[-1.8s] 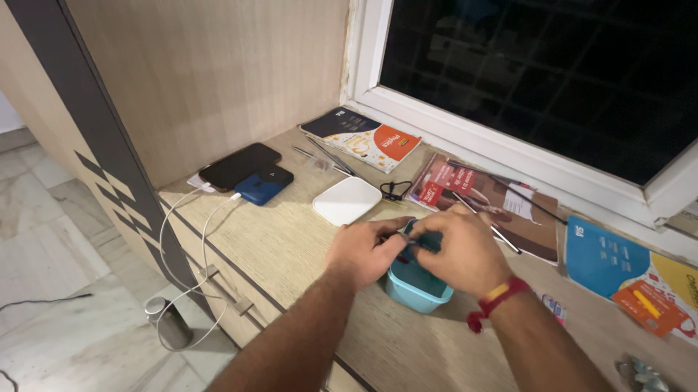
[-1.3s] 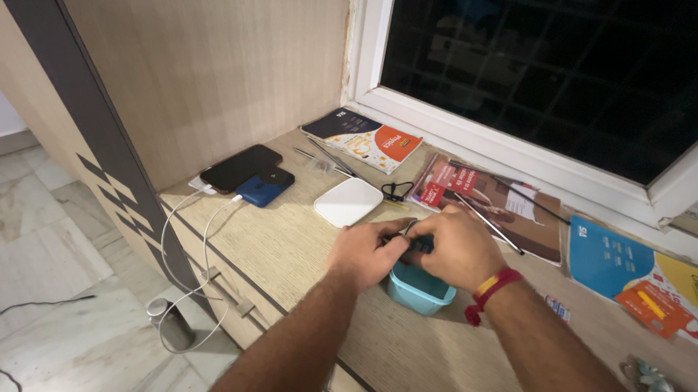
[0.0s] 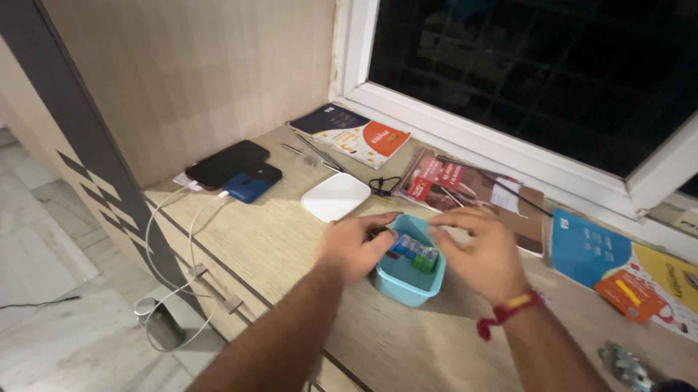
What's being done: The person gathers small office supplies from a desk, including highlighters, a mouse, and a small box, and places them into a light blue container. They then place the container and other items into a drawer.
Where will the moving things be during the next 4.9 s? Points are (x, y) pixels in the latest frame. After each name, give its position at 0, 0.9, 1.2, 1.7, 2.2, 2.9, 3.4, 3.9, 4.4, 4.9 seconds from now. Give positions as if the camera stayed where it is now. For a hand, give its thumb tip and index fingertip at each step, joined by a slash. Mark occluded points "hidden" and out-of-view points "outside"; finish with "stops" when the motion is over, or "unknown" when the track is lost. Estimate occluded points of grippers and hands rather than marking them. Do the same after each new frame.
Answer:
blue eraser in sleeve: hidden (471, 274) (480, 261) (439, 257) stops
orange eraser in sleeve: hidden (486, 277) (486, 277) (486, 277) (486, 277) (486, 277) (487, 279) (476, 262) (447, 260) (446, 258)
left hand: (393, 237)/(395, 216) (406, 243)/(405, 235) (409, 246)/(406, 237) stops
right hand: (434, 233)/(435, 220) (472, 289)/(473, 256) (479, 270)/(486, 239) (438, 271)/(438, 232) (433, 269)/(434, 242) (487, 291)/(487, 258) (490, 294)/(486, 258) (478, 276)/(478, 252) (447, 270)/(449, 257) (444, 269)/(444, 253)

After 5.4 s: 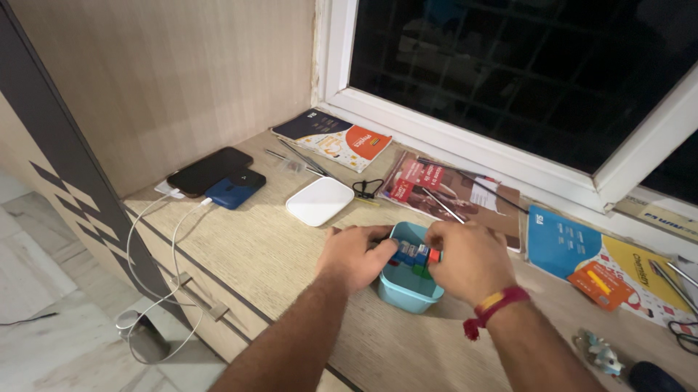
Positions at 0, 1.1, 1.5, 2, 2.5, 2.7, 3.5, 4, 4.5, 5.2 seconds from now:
orange eraser in sleeve: hidden hidden (478, 277) (464, 258) (417, 254) stops
orange eraser in sleeve: hidden hidden hidden hidden hidden hidden hidden (468, 269) (420, 253) (411, 250)
right hand: (436, 262)/(428, 245) (482, 288)/(482, 255) (477, 286)/(470, 256) (464, 268)/(464, 240) (415, 261)/(406, 233) (419, 262)/(406, 234) (473, 291)/(466, 258) (464, 274)/(462, 250) (425, 263)/(426, 238) (410, 257)/(414, 242)

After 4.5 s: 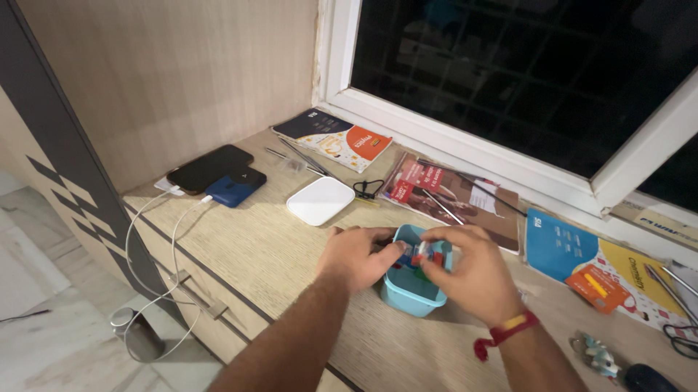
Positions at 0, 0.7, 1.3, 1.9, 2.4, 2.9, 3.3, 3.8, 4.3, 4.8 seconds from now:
orange eraser in sleeve: (420, 254) (411, 251) (432, 263) stops
orange eraser in sleeve: hidden hidden (475, 284) (476, 279) (448, 246) (402, 243) (401, 247) (400, 247) (412, 256) (426, 266)
left hand: (403, 249)/(395, 238) (400, 248)/(394, 236) (401, 248)/(398, 238) (401, 247)/(396, 237) (399, 246)/(395, 235) (393, 238)/(396, 235) (394, 238)/(395, 238) (394, 237)/(396, 240) (402, 251)/(396, 240) (419, 251)/(420, 247)
right hand: (425, 264)/(426, 239) (410, 258)/(414, 243) (475, 282)/(479, 255) (474, 286)/(472, 260) (449, 260)/(453, 232) (403, 251)/(404, 230) (396, 252)/(403, 239) (406, 253)/(407, 244) (465, 273)/(464, 260) (497, 316)/(503, 273)

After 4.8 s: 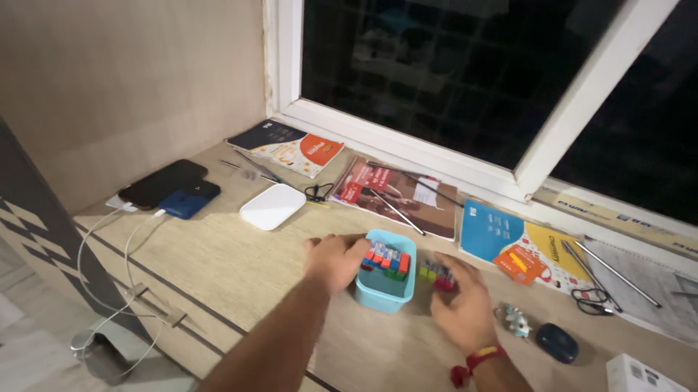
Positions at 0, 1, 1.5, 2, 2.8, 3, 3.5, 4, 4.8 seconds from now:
yellow eraser in sleeve: hidden (439, 273) (439, 257) (403, 258) (405, 264) stops
yellow eraser in sleeve: hidden hidden hidden hidden hidden hidden (433, 274) (435, 272) (399, 262)
right hand: (437, 293)/(440, 255) (434, 286)/(439, 251) (437, 274)/(448, 244) (401, 276)/(402, 246) (400, 273)/(400, 258) (443, 260)/(441, 238) (442, 293)/(443, 256) (436, 288)/(442, 248) (399, 272)/(397, 254)

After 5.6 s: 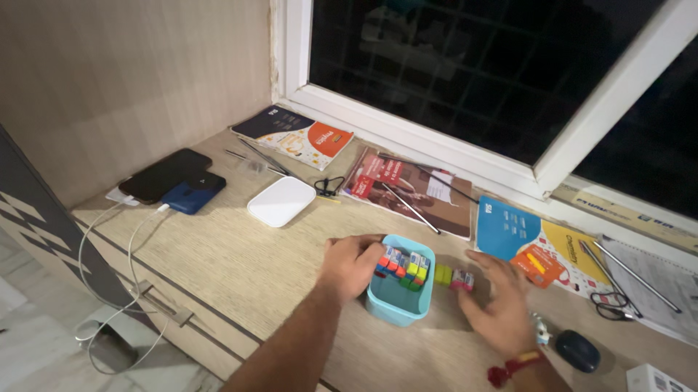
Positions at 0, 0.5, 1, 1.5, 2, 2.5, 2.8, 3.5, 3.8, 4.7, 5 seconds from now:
yellow eraser in sleeve: (447, 275) (448, 274) (445, 254) (404, 262) stops
yellow eraser in sleeve: (440, 273) (440, 273) (440, 273) (440, 273) (440, 273) (440, 273) (440, 273) (452, 267) (411, 253) (399, 259) (399, 261)
right hand: (461, 292)/(469, 254) (447, 290)/(452, 255) (446, 269)/(460, 232) (406, 275)/(407, 252) (408, 275)/(415, 267) (453, 281)/(454, 242) (440, 293)/(445, 257) (454, 280)/(462, 249) (417, 272)/(418, 242) (405, 273)/(402, 253) (432, 261)/(434, 239)

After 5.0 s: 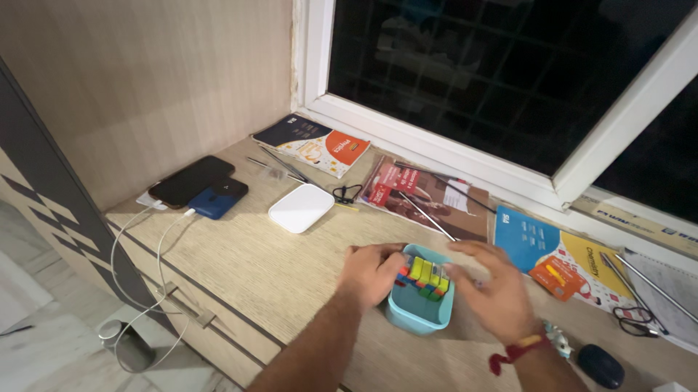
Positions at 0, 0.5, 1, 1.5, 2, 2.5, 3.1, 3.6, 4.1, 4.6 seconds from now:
pink eraser in sleeve: hidden (484, 293) (484, 292) (421, 266) (410, 266) stops
pink eraser in sleeve: hidden hidden hidden hidden hidden hidden (481, 296) (486, 291) (424, 268) (418, 265)
right hand: (450, 270)/(451, 249) (483, 312)/(489, 273) (481, 305)/(484, 269) (426, 283)/(426, 259) (419, 278)/(417, 259) (434, 269)/(438, 252) (483, 309)/(492, 277) (483, 302)/(494, 276) (423, 281)/(425, 253) (423, 277)/(427, 259)

